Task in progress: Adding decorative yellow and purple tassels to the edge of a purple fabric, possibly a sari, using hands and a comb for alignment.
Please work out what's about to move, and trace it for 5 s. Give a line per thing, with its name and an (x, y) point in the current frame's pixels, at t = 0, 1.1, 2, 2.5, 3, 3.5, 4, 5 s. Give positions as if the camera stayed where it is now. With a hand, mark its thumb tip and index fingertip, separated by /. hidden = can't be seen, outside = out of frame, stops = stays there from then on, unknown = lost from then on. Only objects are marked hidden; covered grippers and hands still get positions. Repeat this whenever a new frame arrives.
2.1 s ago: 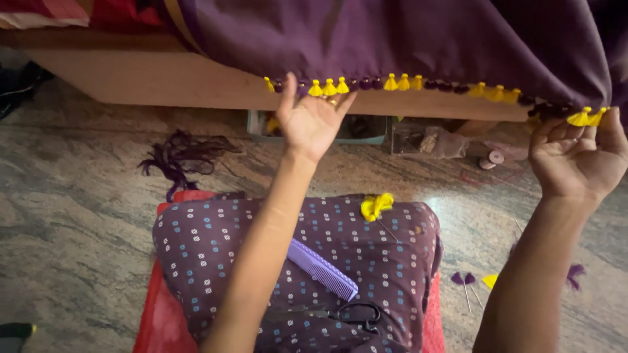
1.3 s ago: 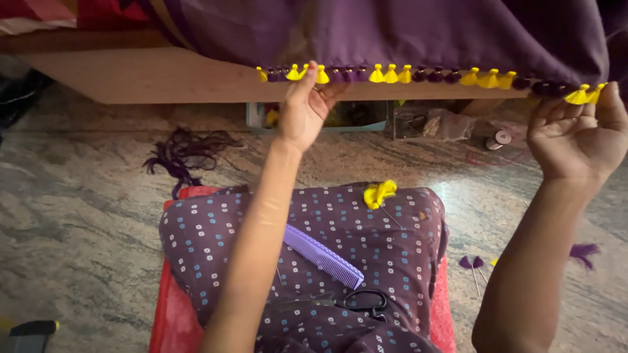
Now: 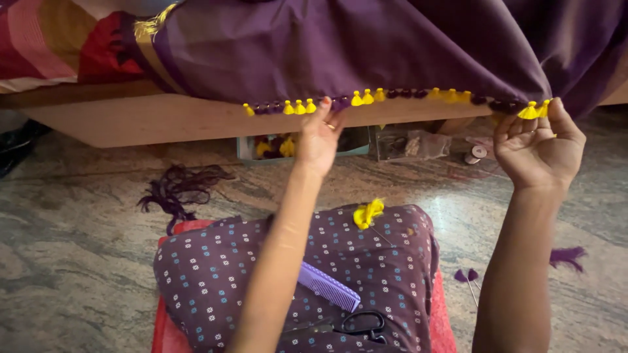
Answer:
purple sari with tasseled edge: (383, 49) (403, 44) (422, 42) (429, 47) (416, 41) (402, 41) (426, 48) (422, 48)
left hand: (329, 102)/(330, 104) (414, 106)/(426, 106) (341, 65)/(341, 67) (346, 67)/(345, 69) (329, 55)/(330, 53) (304, 42)/(306, 42) (304, 54)/(304, 54) (301, 68)/(315, 57)
right hand: (560, 101)/(542, 93) (482, 141)/(478, 129) (576, 131)/(554, 120) (454, 113)/(455, 107) (476, 116)/(434, 102) (528, 125)/(512, 116) outside/(617, 115) (624, 114)/(608, 104)

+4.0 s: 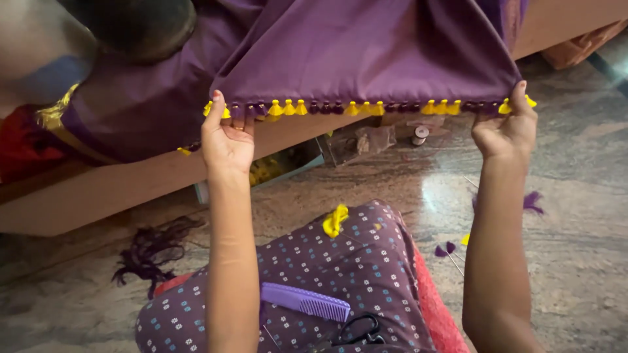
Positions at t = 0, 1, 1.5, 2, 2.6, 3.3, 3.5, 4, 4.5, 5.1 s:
purple sari with tasseled edge: (329, 59) (319, 62) (314, 69) (332, 55) (338, 52) (346, 46) (345, 46) (331, 51) (324, 57) (321, 56)
left hand: (216, 95)/(218, 93) (214, 110)/(227, 94) (362, 96)/(380, 100) (269, 71)/(302, 74) (241, 74)/(299, 54) (257, 73)/(315, 44) (275, 78)/(332, 62) (298, 85)/(368, 59) (315, 85)/(378, 63) (324, 99)/(368, 87)
right hand: (527, 81)/(514, 73) (509, 75)/(496, 69) (394, 114)/(396, 109) (491, 123)/(487, 119) (534, 131)/(518, 123) (584, 116)/(571, 108) (588, 121)/(586, 109) (510, 166)/(486, 157) (498, 100)/(476, 96) (601, 66)/(584, 57)

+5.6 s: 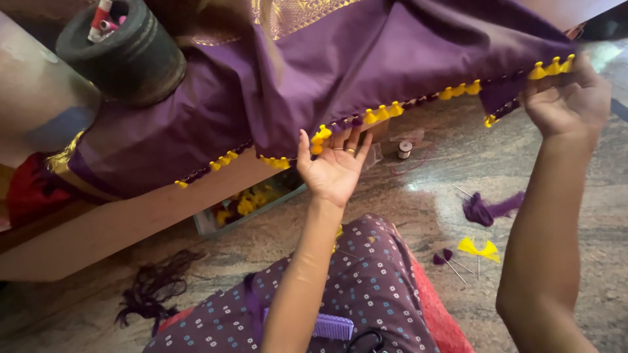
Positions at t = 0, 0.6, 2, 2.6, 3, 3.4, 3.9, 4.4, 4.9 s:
purple sari with tasseled edge: (309, 78) (295, 92) (268, 91) (282, 84) (287, 85) (291, 87) (293, 85) (281, 90) (272, 87)
left hand: (301, 131)/(332, 122) (330, 136)/(350, 131) (276, 133)/(306, 125) (350, 118)/(349, 116) (352, 128)/(347, 123) (352, 134)/(350, 130) (324, 138)/(339, 130) (301, 130)/(335, 113) (281, 137)/(324, 114)
right hand: (586, 53)/(570, 51) (405, 117)/(366, 126) (486, 45)/(474, 44) (407, 98)/(370, 113) (364, 119)/(366, 116) (367, 132)/(373, 120) (413, 103)/(387, 106) (445, 61)/(431, 63) (460, 51)/(448, 62)

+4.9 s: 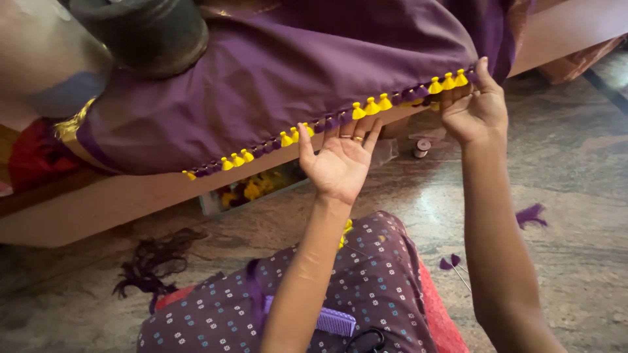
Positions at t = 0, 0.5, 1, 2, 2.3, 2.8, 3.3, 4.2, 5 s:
purple sari with tasseled edge: (299, 69) (288, 76) (281, 80) (171, 127) (171, 127) (171, 127) (171, 127) (289, 72) (267, 87)
yellow thread bundle: (346, 231) (346, 231) (346, 231) (346, 231) (346, 231) (346, 231) (326, 215) (203, 227) (181, 227)
metal needle: hidden hidden hidden hidden (389, 216) hidden hidden hidden (231, 176)
left hand: (297, 125)/(343, 106) (261, 139)/(300, 120) (188, 172)/(221, 144) (236, 234)/(239, 229) outside/(285, 340) unknown
right hand: (487, 58)/(474, 67) (505, 53)/(491, 62) (512, 53)/(494, 62) (353, 227)/(352, 225) (391, 227)/(397, 226) (388, 220)/(401, 214) (378, 211)/(387, 211) (248, 183)/(247, 180) (238, 177)/(237, 177)

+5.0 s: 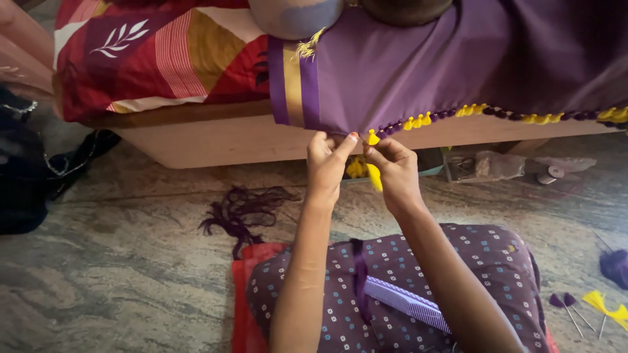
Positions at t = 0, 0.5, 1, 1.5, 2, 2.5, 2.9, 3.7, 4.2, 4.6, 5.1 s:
purple sari with tasseled edge: (446, 64) (449, 59) (445, 62) (445, 64) (442, 64) (445, 65) (461, 60) (468, 58) (472, 62) (485, 62) (487, 62)
yellow thread bundle: (374, 176) (357, 180) (361, 176) (360, 173) (360, 170) (357, 171) (357, 157) (360, 163) (370, 160) (374, 162) (369, 145)
metal needle: (361, 145) (359, 127) (359, 136) (361, 141) (362, 143) hidden hidden hidden hidden (371, 113) (381, 76)
left hand: (354, 135)/(347, 131) (355, 134)/(349, 131) (353, 135)/(347, 129) (354, 136)/(349, 129) (354, 136)/(349, 129) (353, 136)/(348, 130) (350, 128)/(358, 136) (347, 129)/(358, 143) (364, 139)/(373, 128) stops
right hand: (367, 149)/(366, 148) (362, 147)/(365, 142) (365, 156)/(372, 148) (365, 157)/(364, 155) (367, 154)/(365, 152) (362, 150)/(360, 146) (364, 133)/(364, 126) (363, 140)/(359, 138) (371, 116)/(368, 112) (368, 103)/(373, 98) (377, 63)/(380, 61)

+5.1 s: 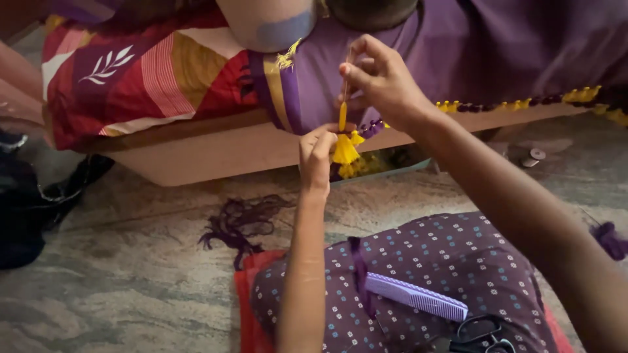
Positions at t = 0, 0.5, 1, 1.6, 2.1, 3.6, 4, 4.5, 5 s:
purple sari with tasseled edge: (446, 57) (456, 64) (433, 75) (423, 67) (423, 70) (432, 64) (431, 55) (434, 62) (422, 61)
yellow thread bundle: (343, 143) (348, 118) (341, 145) (342, 151) (347, 148) (342, 157) (339, 149) (348, 153) (346, 154)
metal needle: (347, 76) (362, 74) hidden hidden hidden (432, 301) stops
lavender plastic comb: (416, 297) (416, 297) (416, 297) (416, 297) (416, 297) (418, 126) (419, 179) (429, 163) (427, 255)
left hand: (332, 135)/(351, 129) (347, 137)/(352, 123) (337, 139)/(327, 141) (333, 144)/(328, 132) (343, 131)/(350, 135) (335, 134)/(342, 135) (335, 134)/(344, 138) (345, 141)/(352, 143) (346, 148)/(353, 149)
right hand: (344, 65)/(347, 62) (361, 60)/(367, 56) (351, 215)/(339, 211) (341, 133)/(341, 145) (382, 215)/(379, 201) (403, 138)/(385, 132) (407, 171)/(398, 159) (399, 158)/(384, 154) (427, 241)/(412, 241)

